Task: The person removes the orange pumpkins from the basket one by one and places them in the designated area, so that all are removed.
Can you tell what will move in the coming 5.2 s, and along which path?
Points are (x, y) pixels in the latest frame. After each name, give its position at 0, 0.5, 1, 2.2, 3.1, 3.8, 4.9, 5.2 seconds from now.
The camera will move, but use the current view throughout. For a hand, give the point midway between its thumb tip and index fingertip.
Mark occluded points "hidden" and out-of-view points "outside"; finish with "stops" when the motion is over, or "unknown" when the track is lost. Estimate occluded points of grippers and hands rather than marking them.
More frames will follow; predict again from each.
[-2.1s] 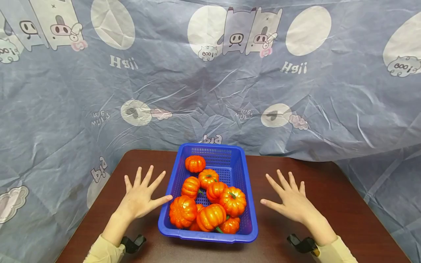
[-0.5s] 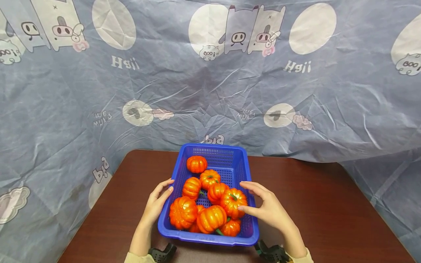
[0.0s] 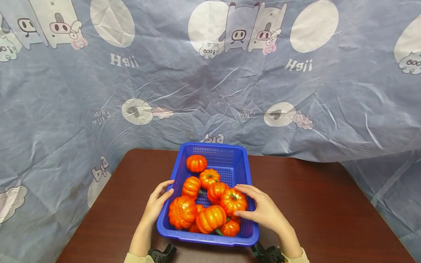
small orange pumpkin: (234, 202) (233, 202) (236, 197) (271, 179) (268, 188) stops
right hand: (239, 201) (238, 204) (242, 197) (277, 179) (274, 187) (273, 185) (280, 177) (274, 178)

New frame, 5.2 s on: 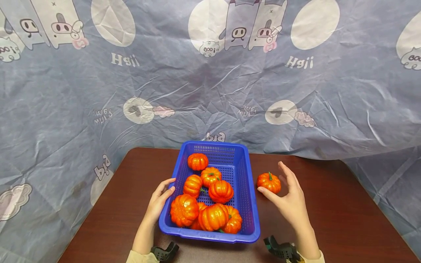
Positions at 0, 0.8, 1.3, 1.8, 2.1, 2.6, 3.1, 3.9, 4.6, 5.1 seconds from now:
small orange pumpkin: (214, 217) (214, 217) (214, 217) (214, 217) (214, 218) (222, 203) (238, 190) (275, 173) (295, 177) (296, 184)
right hand: (275, 176) (244, 191) (227, 204) (220, 217) (223, 218) (232, 202) (251, 189) (292, 173) (312, 178) (312, 183)

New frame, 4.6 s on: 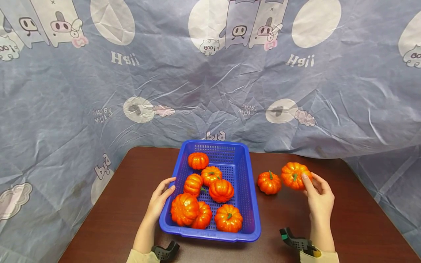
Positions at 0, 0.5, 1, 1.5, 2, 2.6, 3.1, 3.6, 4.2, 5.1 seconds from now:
small orange pumpkin: (295, 176) (296, 183) (294, 188) (294, 185) (291, 182) stops
right hand: (312, 177) (312, 182) (311, 187) (312, 187) (309, 187) (315, 179) (308, 172) (282, 176) (242, 198) (229, 219)

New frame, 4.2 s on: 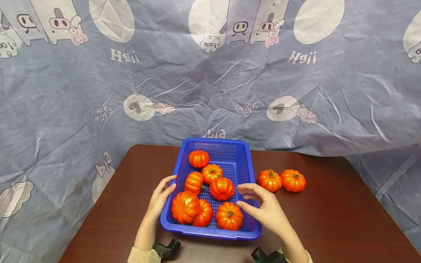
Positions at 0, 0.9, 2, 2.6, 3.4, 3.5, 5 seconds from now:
small orange pumpkin: (230, 216) (230, 216) (228, 216) (231, 208) (273, 192) (283, 192) (315, 199)
right hand: (243, 196) (230, 217) (233, 215) (242, 200) (287, 184) (297, 183) (331, 188)

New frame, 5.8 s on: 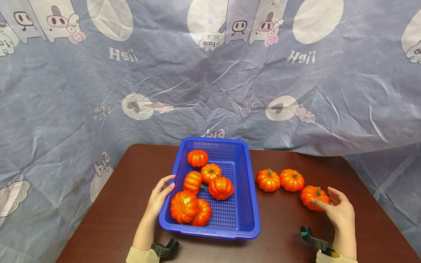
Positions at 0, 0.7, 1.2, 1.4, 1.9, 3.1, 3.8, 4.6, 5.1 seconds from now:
small orange pumpkin: (314, 198) (319, 193) (317, 189) (318, 187) stops
right hand: (327, 194) (332, 195) (329, 193) (330, 191) (328, 191) (316, 172) (272, 155) (231, 169) (225, 178)

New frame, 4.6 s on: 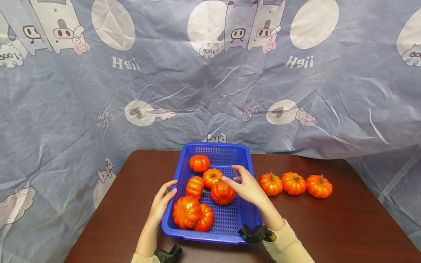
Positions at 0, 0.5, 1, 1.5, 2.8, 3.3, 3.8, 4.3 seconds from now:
small orange pumpkin: (223, 193) (223, 193) (221, 193) (220, 200) (222, 186) (235, 178) (255, 180) (268, 185)
right hand: (232, 172) (227, 182) (226, 185) (225, 196) (230, 187) (246, 178) (265, 181) (278, 185)

